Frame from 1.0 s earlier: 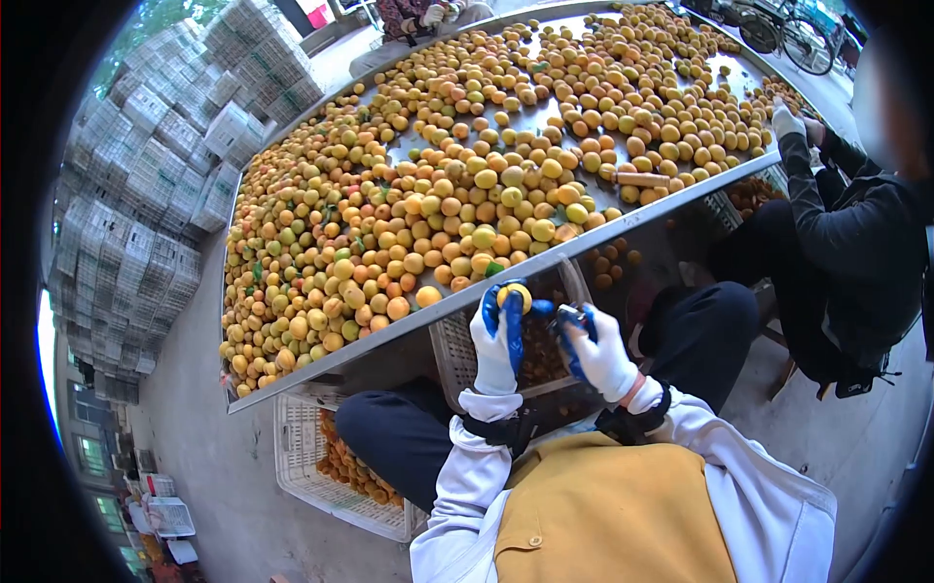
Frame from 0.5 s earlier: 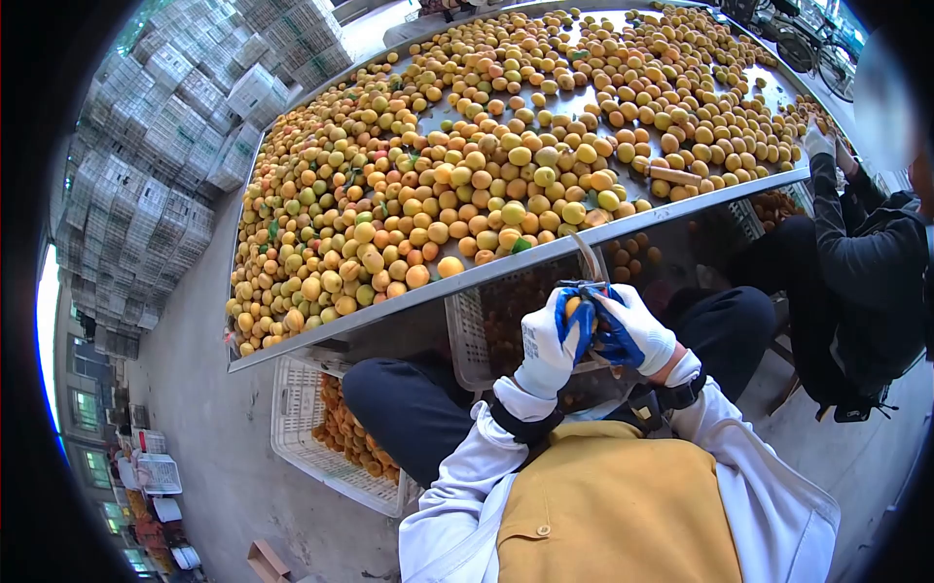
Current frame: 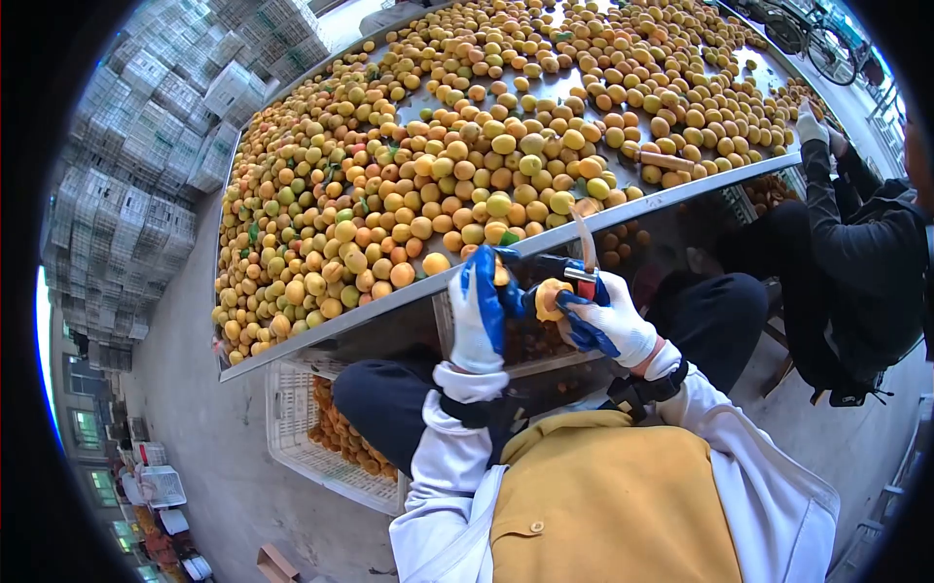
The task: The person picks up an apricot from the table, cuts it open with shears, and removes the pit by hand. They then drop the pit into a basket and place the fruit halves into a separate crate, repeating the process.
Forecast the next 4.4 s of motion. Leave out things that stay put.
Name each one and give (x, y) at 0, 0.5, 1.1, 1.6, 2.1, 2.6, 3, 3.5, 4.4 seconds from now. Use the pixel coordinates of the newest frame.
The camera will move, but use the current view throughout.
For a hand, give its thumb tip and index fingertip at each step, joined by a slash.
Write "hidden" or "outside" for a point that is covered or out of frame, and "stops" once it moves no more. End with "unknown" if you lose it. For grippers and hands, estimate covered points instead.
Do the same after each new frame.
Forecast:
red-handled shears with curved blade: (585, 267) (559, 248) (394, 234) (550, 237) (567, 268) (563, 284) stops
yellow apricot: (550, 299) (525, 275) hidden hidden hidden hidden hidden hidden hidden
apricot half: (499, 273) (351, 266) hidden hidden hidden hidden hidden hidden hidden
yellow-orange apricot: (435, 264) (435, 264) hidden hidden (475, 233) (513, 242) (514, 246) (540, 249) (552, 245)
left hand: (482, 250)/(511, 263) (367, 254)/(354, 263) (257, 411)/(227, 411) (447, 259)/(421, 260) (485, 248)/(472, 205) (532, 270)/(508, 212) (531, 273)/(508, 219) (539, 257)/(537, 231) (539, 235)/(559, 240)
right hand: (562, 297)/(548, 281) (535, 274)/(525, 254) (380, 249)/(390, 242) (537, 250)/(544, 259) (564, 296)/(567, 282) (561, 315)/(568, 299) (561, 312)/(570, 299) (548, 293)/(551, 281) (547, 288)/(548, 282)

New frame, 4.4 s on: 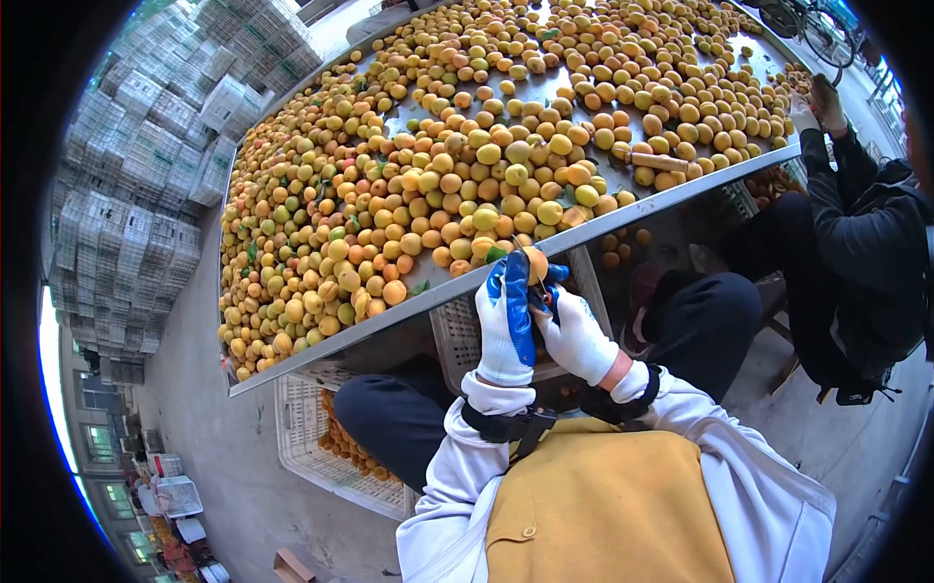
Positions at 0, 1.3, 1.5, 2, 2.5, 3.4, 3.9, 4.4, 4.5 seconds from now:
red-handled shears with curved blade: (546, 296) (547, 284) (542, 271) (304, 365) (412, 300) (507, 326) (513, 311) (523, 301) (526, 303)
yellow-orange apricot: (533, 265) (533, 324) (519, 314) (268, 382) hidden hidden hidden hidden hidden
apricot half with pit: hidden hidden (476, 292) hidden hidden hidden (422, 283) stops
orange apricot: (394, 293) (394, 293) (394, 293) hidden hidden (452, 287) (489, 287) (502, 265) (510, 271)
left hand: (516, 258)/(540, 259) (514, 297)/(528, 301) (448, 278)/(482, 282) (427, 273)/(401, 265) (411, 291)/(395, 278) (459, 302)/(442, 257) (491, 302)/(487, 265) (496, 271)/(498, 247) (496, 270)/(510, 256)
right hand: (530, 308)/(532, 301) (540, 296)/(532, 307) (532, 289)/(524, 296) (293, 403)/(289, 354) (403, 337)/(402, 305) (507, 356)/(512, 342) (507, 334)/(513, 325) (517, 322)/(515, 310) (512, 318)/(512, 316)

